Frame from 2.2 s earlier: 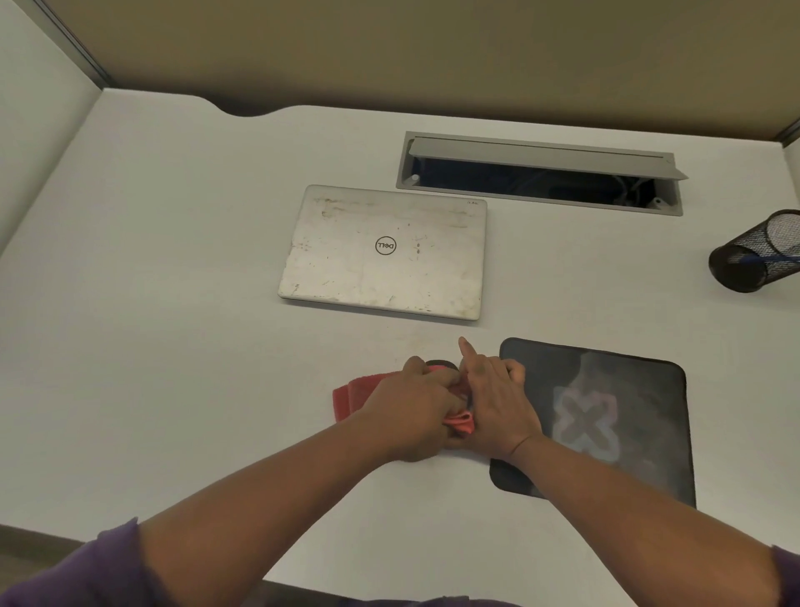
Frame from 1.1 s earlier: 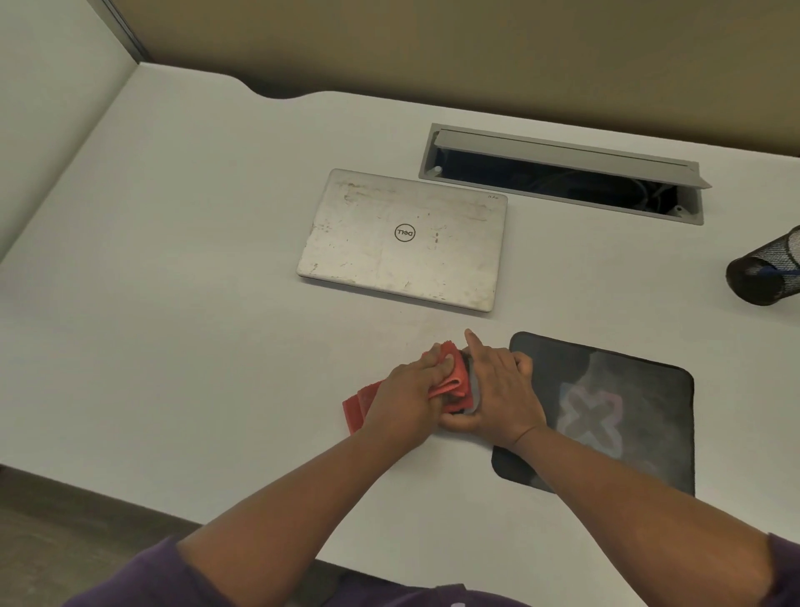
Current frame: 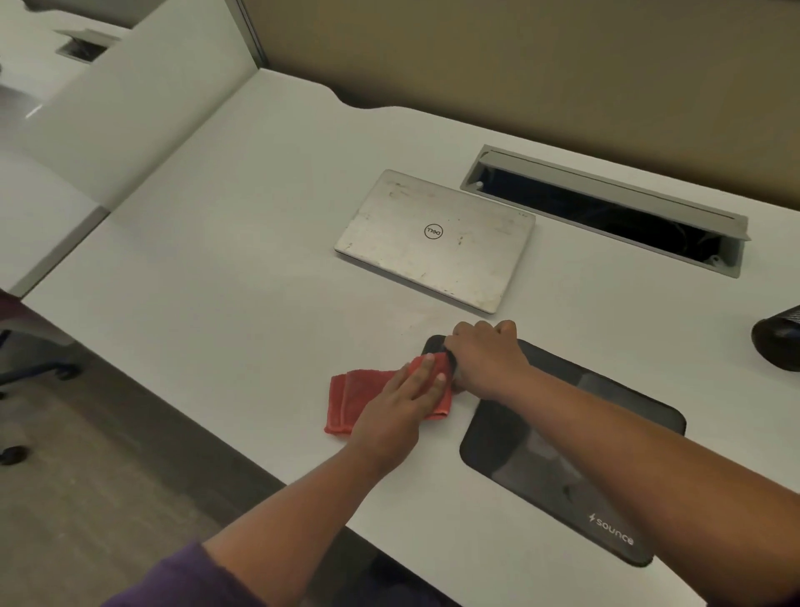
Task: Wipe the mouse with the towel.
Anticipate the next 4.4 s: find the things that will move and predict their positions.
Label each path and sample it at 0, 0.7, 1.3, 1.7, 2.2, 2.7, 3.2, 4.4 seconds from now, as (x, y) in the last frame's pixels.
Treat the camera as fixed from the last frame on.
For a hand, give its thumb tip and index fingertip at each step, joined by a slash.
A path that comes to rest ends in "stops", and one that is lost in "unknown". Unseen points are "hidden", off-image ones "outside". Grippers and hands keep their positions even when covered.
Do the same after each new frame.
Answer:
red towel: (385, 397) (359, 442) (391, 405) (390, 401) (384, 414) (363, 408) (378, 432) (583, 498)
black computer mouse: (438, 354) (429, 371) (438, 357) (434, 359) (432, 372) (430, 379) stops
left hand: (412, 409)/(444, 372) (391, 440)/(415, 399) (421, 408)/(448, 367) (422, 429)/(452, 394) (418, 451)/(442, 428) (396, 413)/(401, 377) (412, 439)/(419, 398) (582, 436)/(588, 420)
right hand: (452, 374)/(454, 359) (427, 376)/(448, 357) (466, 356)/(452, 368) (460, 358)/(447, 358) (434, 355)/(464, 368) (429, 367)/(455, 365) (430, 368)/(451, 369) (607, 494)/(604, 470)

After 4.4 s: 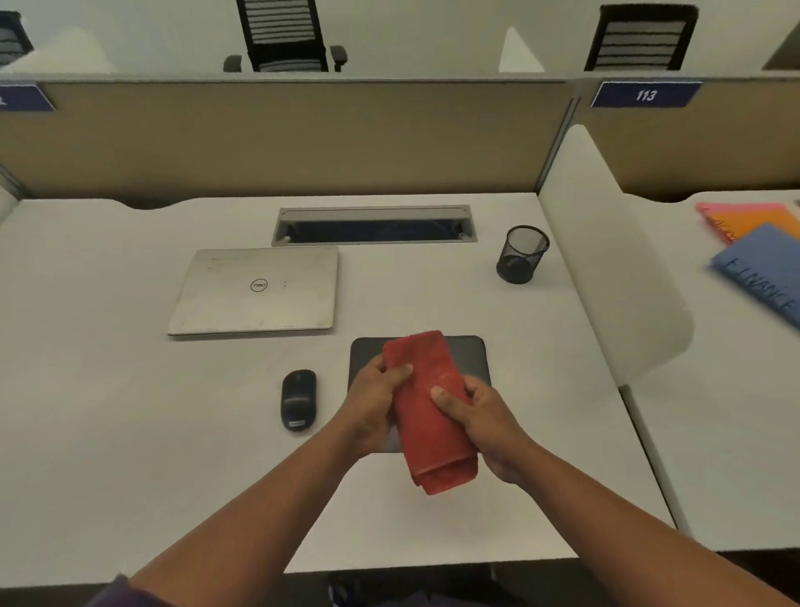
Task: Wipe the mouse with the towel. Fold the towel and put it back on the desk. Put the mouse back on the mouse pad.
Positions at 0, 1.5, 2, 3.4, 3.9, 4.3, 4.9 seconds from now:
red towel: (431, 411) (563, 375) stops
black computer mouse: (299, 399) (299, 399) (299, 399) (299, 399) (306, 396) (322, 384) (429, 378)
left hand: (412, 368)/(415, 358) (563, 399)/(553, 342) (552, 393)/(552, 343) (305, 395)/(296, 372) (281, 397)/(276, 395) (306, 380)/(314, 388) (417, 372)/(426, 377)
right hand: (431, 390)/(433, 383) (567, 414)/(575, 361) (566, 396)/(573, 344) (366, 407)/(359, 375) (320, 410)/(305, 396) (335, 397)/(322, 385) (442, 386)/(429, 373)

